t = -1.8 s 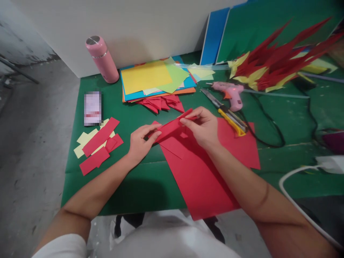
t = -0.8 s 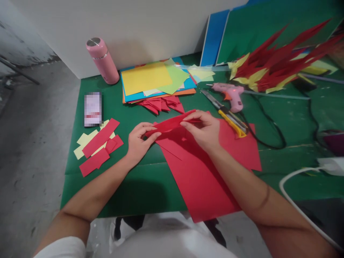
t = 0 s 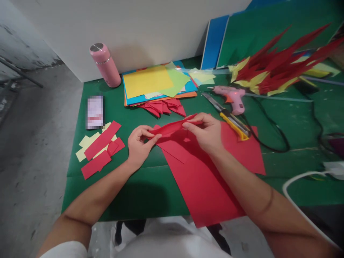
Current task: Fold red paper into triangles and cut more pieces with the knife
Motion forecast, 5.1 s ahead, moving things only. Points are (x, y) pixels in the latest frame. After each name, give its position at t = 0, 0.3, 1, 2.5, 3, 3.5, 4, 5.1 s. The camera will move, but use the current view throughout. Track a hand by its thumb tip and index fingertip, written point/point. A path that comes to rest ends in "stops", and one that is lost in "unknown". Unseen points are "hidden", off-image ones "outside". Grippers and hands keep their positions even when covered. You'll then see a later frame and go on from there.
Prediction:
creased red paper strips: (172, 128) (170, 132) (171, 133) (175, 134) (175, 134) (176, 133) stops
left hand: (161, 134)/(152, 137) (163, 136)/(161, 127) (164, 135)/(165, 133) (165, 141)/(175, 139) (165, 141)/(175, 141) (164, 141)/(174, 141) (167, 141)/(175, 141) (167, 143)/(176, 141)
right hand: (181, 123)/(188, 125) (177, 126)/(184, 129) (177, 127)/(183, 128) (180, 123)/(187, 125) (179, 124)/(186, 126) (179, 123)/(186, 124) (178, 124)/(186, 125) (192, 113)/(191, 118)

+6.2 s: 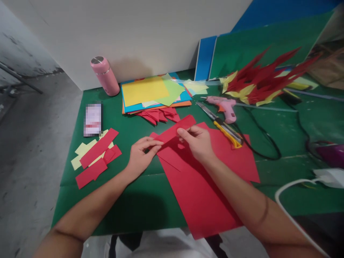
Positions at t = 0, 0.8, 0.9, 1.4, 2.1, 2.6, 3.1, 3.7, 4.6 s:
creased red paper strips: (173, 133) (162, 141) (162, 140) (167, 137) (168, 145) (167, 153) (171, 158) (173, 155) (174, 156)
left hand: (160, 144)/(163, 144) (163, 146)/(152, 138) (161, 143)/(151, 138) (146, 133)/(137, 131) (155, 139)/(147, 136) (155, 139)/(149, 136) (158, 140)/(152, 136) (155, 147)/(161, 136) (159, 148)/(162, 145)
right hand: (176, 129)/(182, 137) (165, 143)/(168, 142) (165, 143)/(169, 144) (171, 138)/(177, 142) (178, 145)/(166, 141) (179, 154)/(164, 144) (172, 148)/(169, 145) (165, 147)/(164, 135) (168, 144)/(163, 132)

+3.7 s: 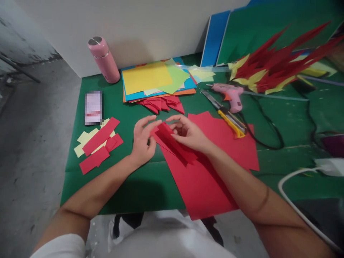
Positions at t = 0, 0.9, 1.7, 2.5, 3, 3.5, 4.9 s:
small red paper strip: (107, 130) (107, 130) (107, 130) (123, 135) stops
small red paper strip: (95, 143) (95, 143) (95, 144) (98, 139) (97, 137) (100, 140) (100, 140)
left hand: (157, 135)/(163, 124) (160, 136)/(164, 133) (105, 140)/(95, 140) (99, 137)/(94, 132) (94, 132)/(93, 127) (139, 130)/(139, 123) (166, 151)/(169, 144)

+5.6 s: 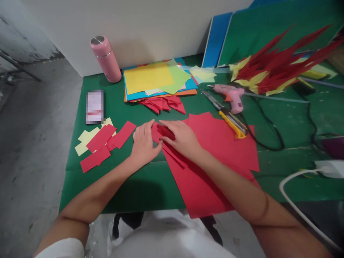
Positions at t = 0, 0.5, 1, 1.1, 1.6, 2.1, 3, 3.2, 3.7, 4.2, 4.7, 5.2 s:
creased red paper strips: (171, 140) (171, 144) (167, 136) (167, 139) (165, 147) (162, 143) (158, 134) (158, 134) (156, 134) (158, 128) (159, 132) (155, 131)
left hand: (162, 139)/(154, 121) (162, 140)/(153, 117) (160, 140)/(153, 120) (161, 138)/(152, 119) (166, 131)/(161, 119) (161, 123)/(161, 116) (157, 121)/(144, 108) (156, 125)/(144, 110) (146, 115)/(139, 117) (151, 119)/(138, 110) (151, 116)/(145, 113) (149, 117)/(139, 111)
right hand: (162, 135)/(158, 122) (163, 136)/(161, 114) (165, 137)/(160, 112) (165, 136)/(164, 110) (163, 131)/(164, 132) (163, 133)/(164, 136) (163, 135)/(160, 134) (162, 135)/(159, 133) (161, 137)/(161, 129) (164, 133)/(165, 126) (165, 145)/(160, 129) (163, 141)/(157, 127)

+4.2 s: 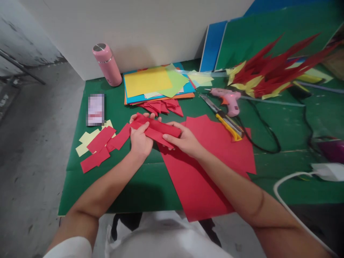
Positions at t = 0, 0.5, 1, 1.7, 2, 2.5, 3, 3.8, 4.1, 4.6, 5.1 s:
creased red paper strips: (156, 130) (157, 134) (153, 133) (156, 136) (156, 132) (163, 126) (163, 127) (168, 137) (171, 129) (172, 138) (169, 134)
left hand: (149, 121)/(137, 113) (150, 119)/(144, 116) (148, 120)/(138, 113) (149, 119)/(140, 116) (161, 122)/(151, 114) (161, 128)/(164, 127) (158, 127)/(161, 125) (165, 128)/(161, 126) (165, 130)/(162, 127) (166, 139)/(166, 134) (164, 135)/(165, 133)
right hand: (161, 135)/(163, 129) (162, 147)/(158, 132) (161, 143)/(155, 130) (172, 154)/(157, 122) (164, 136)/(161, 128) (167, 130)/(161, 131) (164, 133)/(157, 131) (173, 124)/(163, 120) (173, 126)/(164, 125) (172, 136)/(167, 131) (171, 131)/(167, 132)

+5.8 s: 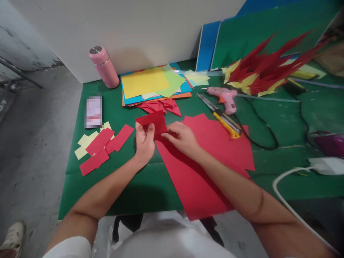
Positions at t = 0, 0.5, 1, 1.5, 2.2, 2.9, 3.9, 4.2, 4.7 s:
creased red paper strips: (155, 125) (161, 127) (161, 125) (161, 125) (157, 126) (164, 137) (166, 144) stops
left hand: (152, 123)/(152, 117) (158, 127)/(159, 123) (159, 125)/(160, 122) (159, 125)/(161, 122) (157, 120)/(155, 121) (163, 126)/(162, 126) (161, 129)/(160, 132) (160, 127)/(157, 133) (159, 124)/(156, 134)
right hand: (161, 133)/(164, 137) (163, 133)/(159, 135) (162, 134)/(159, 136) (162, 134)/(158, 136) (159, 143)/(162, 145) (168, 124)/(161, 121) (172, 127)/(164, 131) (174, 128)/(167, 132) (174, 132)/(165, 137)

